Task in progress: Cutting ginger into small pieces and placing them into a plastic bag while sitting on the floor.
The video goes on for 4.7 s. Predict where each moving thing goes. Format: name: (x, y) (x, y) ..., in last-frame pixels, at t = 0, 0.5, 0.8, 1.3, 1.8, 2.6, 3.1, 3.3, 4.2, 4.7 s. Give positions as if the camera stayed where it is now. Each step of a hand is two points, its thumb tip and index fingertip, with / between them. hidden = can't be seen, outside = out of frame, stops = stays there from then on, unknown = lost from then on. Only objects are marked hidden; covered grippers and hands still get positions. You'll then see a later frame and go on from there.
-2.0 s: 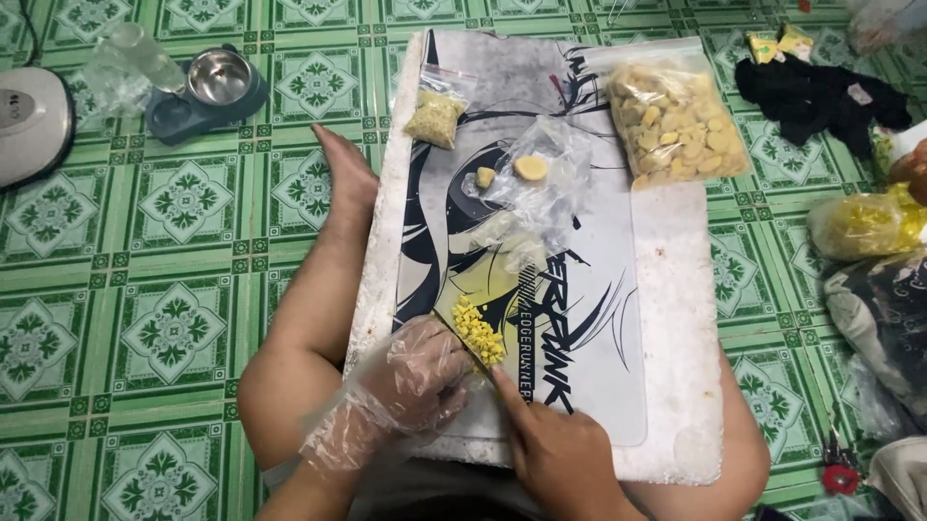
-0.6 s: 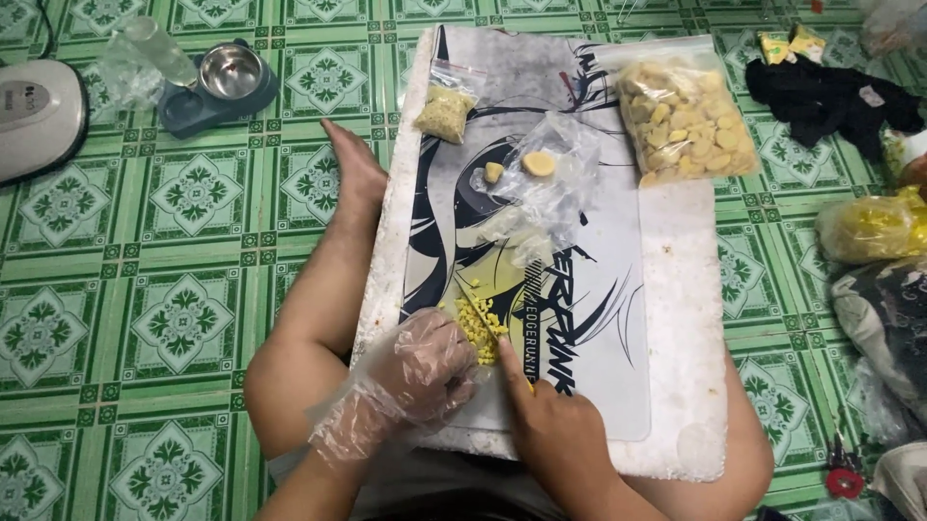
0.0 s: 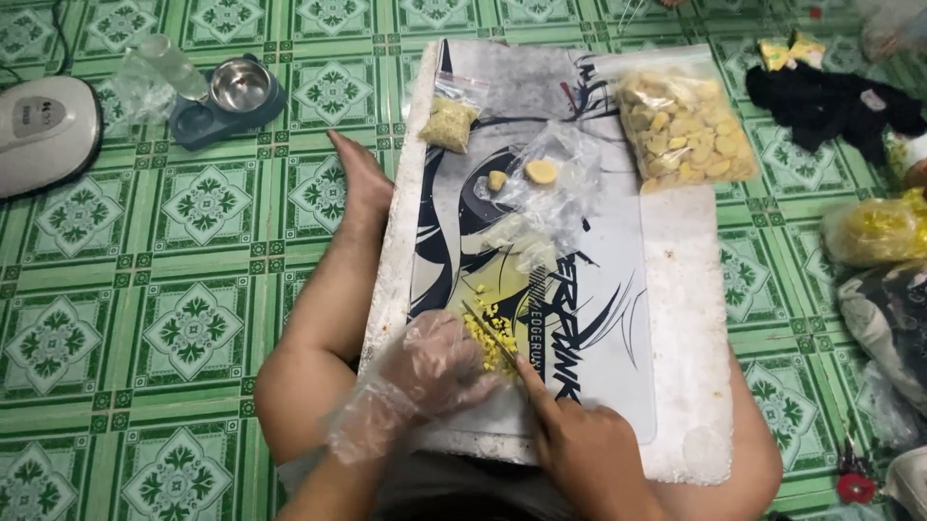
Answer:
yellow-handled knife: (511, 356) (507, 359) (513, 366) (528, 381) (542, 387) (562, 392) (601, 411) (601, 419) (540, 328) (546, 344)
right hand: (534, 416)/(526, 356) (532, 420)/(522, 359) (537, 435)/(526, 371) (548, 423)/(539, 364) (566, 429)/(551, 376) (589, 424)/(565, 384) (626, 446)/(612, 412) (637, 445)/(603, 412) (574, 336)/(553, 322) (583, 353)/(553, 333)

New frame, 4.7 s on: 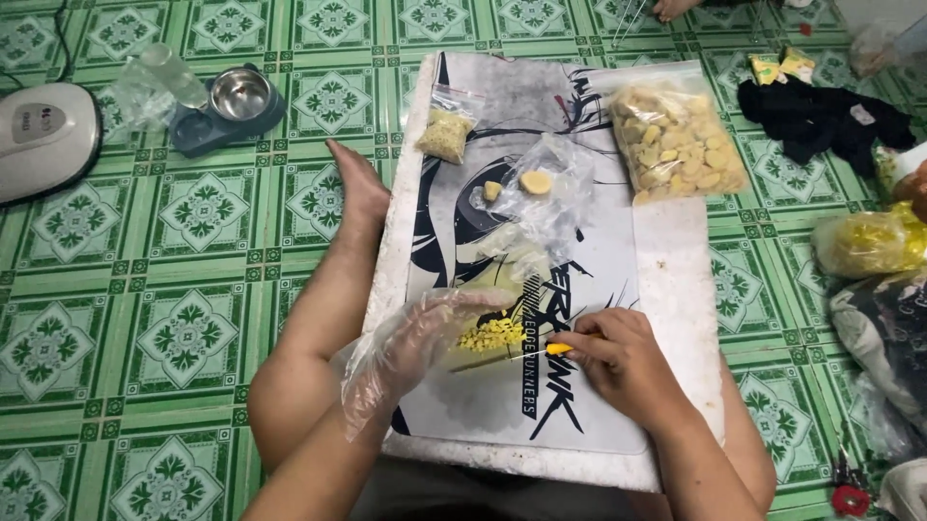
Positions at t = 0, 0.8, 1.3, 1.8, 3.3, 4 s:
yellow-handled knife: (543, 350) (598, 356) (539, 376) (523, 378) (514, 364) (512, 375)
right hand: (581, 359)/(550, 339) (613, 381)/(614, 350) (552, 405)/(554, 366) (544, 417)/(536, 365) (537, 405)/(528, 354) (533, 408)/(525, 363)

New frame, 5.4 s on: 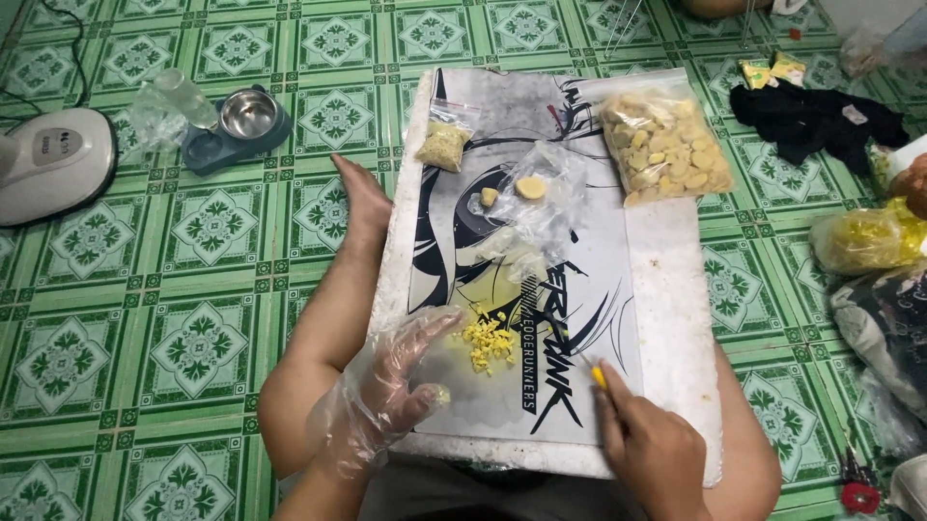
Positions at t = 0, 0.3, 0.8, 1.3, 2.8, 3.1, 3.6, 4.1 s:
yellow-handled knife: (595, 369) (557, 377) (572, 370) (556, 365) (524, 378) (518, 366) (516, 384) (507, 370)
right hand: (605, 393)/(609, 365) (574, 401)/(572, 372) (582, 394)/(586, 365) (577, 389)/(571, 352) (546, 410)/(536, 361) (547, 406)/(532, 359) (540, 422)/(528, 373) (531, 414)/(520, 364)

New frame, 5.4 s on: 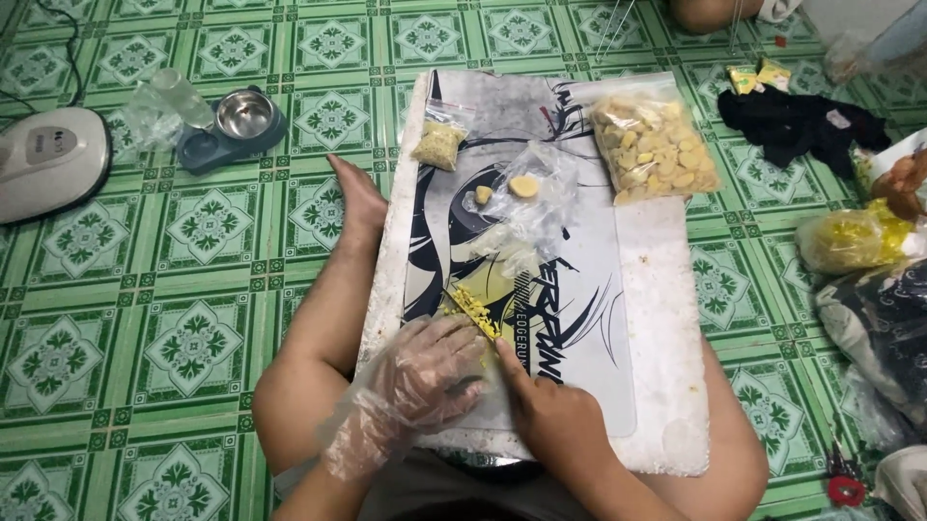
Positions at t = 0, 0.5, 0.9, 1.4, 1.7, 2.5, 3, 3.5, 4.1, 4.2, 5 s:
yellow-handled knife: (494, 342) (512, 362) (498, 336) (496, 338) (519, 360) (578, 375) (537, 344) (543, 360) (547, 331) (549, 333) (593, 352)
pile of chopped ginger: (474, 314) (474, 314) (474, 314) (474, 314) (474, 314) (474, 314) (484, 335) (481, 336) (487, 331) (487, 332) (474, 327)
right hand: (513, 387)/(505, 337) (534, 428)/(523, 363) (519, 379)/(509, 333) (520, 386)/(507, 336) (537, 393)/(525, 346) (604, 404)/(590, 372) (565, 348)/(554, 335) (564, 358)/(553, 346) (575, 335)/(561, 319) (576, 337)/(562, 320) (610, 378)/(615, 355)

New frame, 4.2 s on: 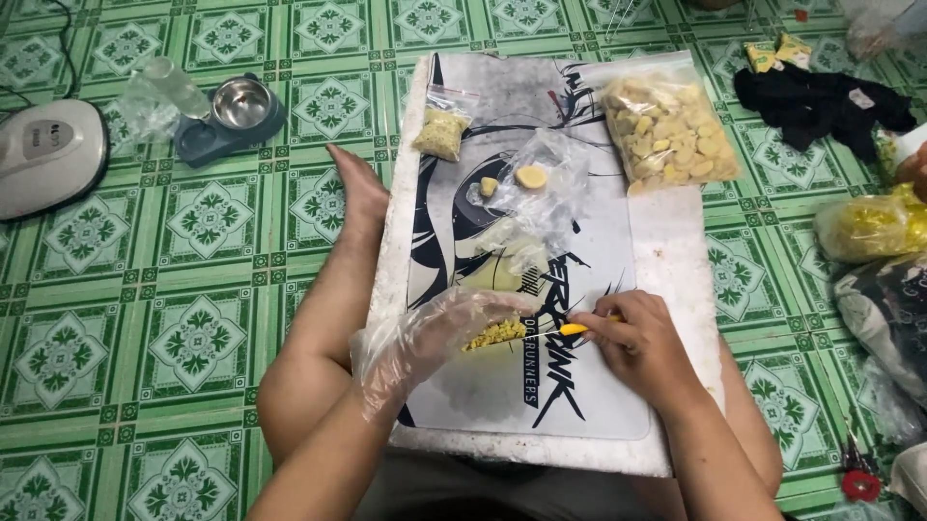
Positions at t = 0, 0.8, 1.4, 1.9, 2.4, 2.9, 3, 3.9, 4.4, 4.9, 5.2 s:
yellow-handled knife: (558, 331) (604, 352) (521, 374) (515, 378) (518, 370) (512, 365) (507, 369) (539, 358) (573, 353) (581, 392) (561, 346)
right hand: (586, 336)/(571, 319) (622, 379)/(627, 355) (540, 410)/(537, 366) (532, 420)/(528, 370) (536, 412)/(530, 360) (530, 405)/(524, 356) (524, 406)/(519, 359) (558, 395)/(550, 346) (585, 390)/(589, 348) (614, 423)/(602, 394) (594, 362)/(577, 339)

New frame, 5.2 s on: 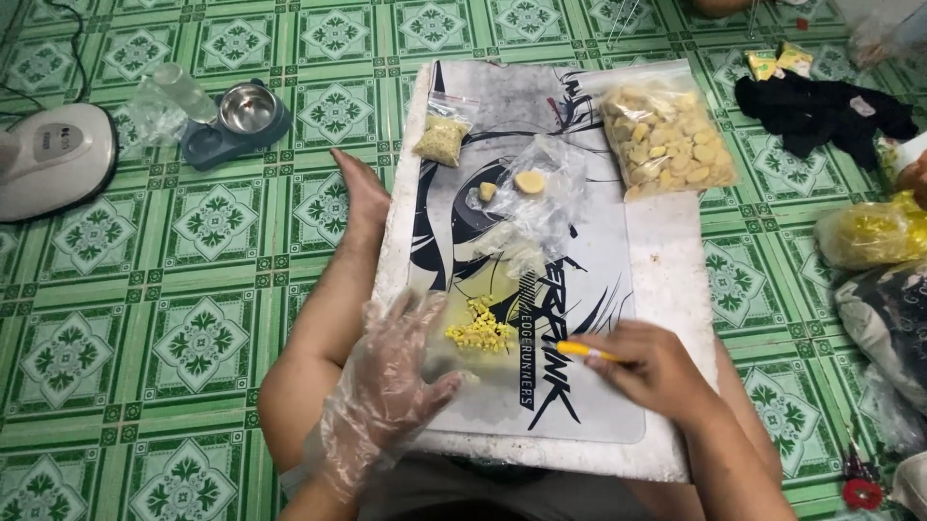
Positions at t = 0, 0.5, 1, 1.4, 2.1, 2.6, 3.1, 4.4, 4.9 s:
yellow-handled knife: (558, 346) (642, 314) (679, 296) (720, 279) (556, 397) (532, 377) (560, 379) (549, 365) (531, 377)
left hand: (327, 152)/(343, 153) (374, 295)/(413, 221) (355, 173)/(312, 187) (404, 183)/(316, 177) (306, 167)/(328, 169) (317, 174)/(338, 163) (334, 185)/(322, 201) (315, 197)/(311, 184) (323, 192)/(316, 178)
right hand: (590, 361)/(573, 339) (658, 336)/(650, 312) (696, 316)/(683, 305) (733, 305)/(721, 286) (592, 409)/(587, 390) (557, 401)/(558, 365) (595, 396)/(589, 367) (578, 396)/(571, 362) (555, 416)/(549, 369)

